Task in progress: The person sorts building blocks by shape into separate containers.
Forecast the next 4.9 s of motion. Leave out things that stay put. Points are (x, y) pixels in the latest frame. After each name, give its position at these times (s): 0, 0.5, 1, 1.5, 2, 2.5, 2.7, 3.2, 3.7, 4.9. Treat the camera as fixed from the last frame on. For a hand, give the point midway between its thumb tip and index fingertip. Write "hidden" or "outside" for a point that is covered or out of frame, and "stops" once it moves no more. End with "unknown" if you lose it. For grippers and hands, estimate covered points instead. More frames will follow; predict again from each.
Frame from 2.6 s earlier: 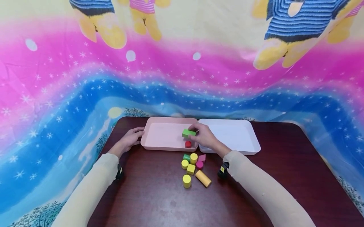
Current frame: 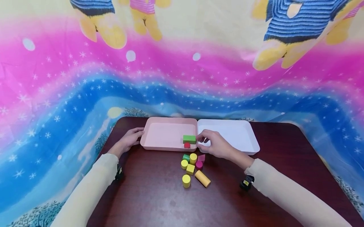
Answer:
right hand: (198, 144) (203, 146) (207, 152) (206, 159) (206, 167) (204, 176) (203, 176) (203, 180) (204, 179) (205, 177)

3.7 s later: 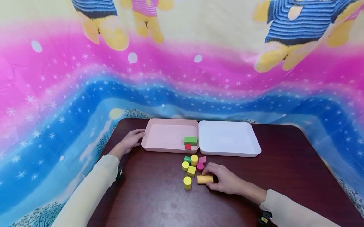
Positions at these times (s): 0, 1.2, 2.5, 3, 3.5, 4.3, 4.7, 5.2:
long orange cylinder block: (205, 180) (205, 177) (203, 164) (203, 160) (203, 156) (204, 145) (205, 142) (203, 137)
right hand: (205, 181) (206, 179) (203, 166) (204, 163) (204, 158) (205, 147) (206, 143) (204, 138)

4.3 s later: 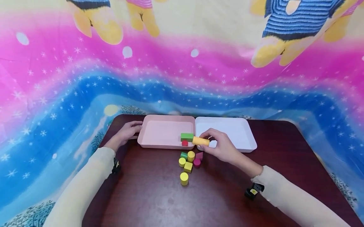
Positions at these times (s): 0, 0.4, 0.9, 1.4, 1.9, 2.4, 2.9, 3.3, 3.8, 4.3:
long orange cylinder block: (201, 141) (201, 138) (200, 133) (197, 130) (195, 127) (194, 124) (192, 123) (191, 124) (189, 125) (189, 127)
right hand: (202, 144) (203, 140) (201, 135) (198, 131) (196, 127) (196, 125) (194, 124) (193, 124) (191, 125) (190, 127)

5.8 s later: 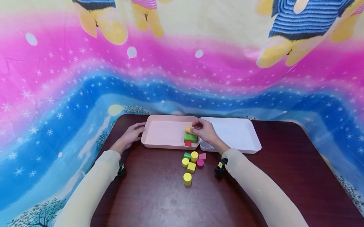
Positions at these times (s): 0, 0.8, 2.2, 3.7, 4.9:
right hand: (193, 128) (195, 128) (203, 140) (204, 158) (201, 163)

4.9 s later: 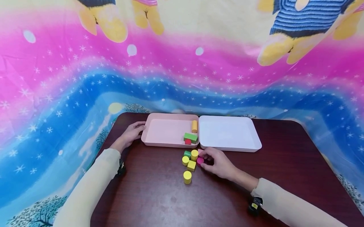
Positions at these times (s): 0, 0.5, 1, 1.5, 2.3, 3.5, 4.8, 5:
short magenta cylinder block: (200, 161) (200, 162) (200, 162) (202, 160) (203, 152) (202, 146) (198, 134) (197, 132)
right hand: (202, 162) (201, 164) (201, 164) (203, 161) (205, 154) (204, 147) (199, 135) (198, 133)

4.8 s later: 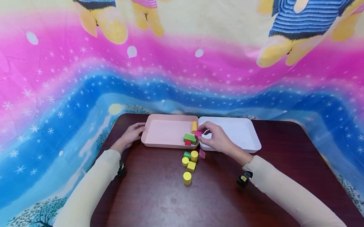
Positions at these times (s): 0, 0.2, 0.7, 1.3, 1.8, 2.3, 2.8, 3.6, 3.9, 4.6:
short magenta cylinder block: (198, 134) (197, 133) (196, 130) (194, 128) (192, 127) (191, 128) (193, 128) (189, 132) stops
right hand: (199, 135) (198, 134) (197, 131) (195, 129) (194, 128) (192, 128) (194, 128) (197, 129) (199, 131) (203, 134)

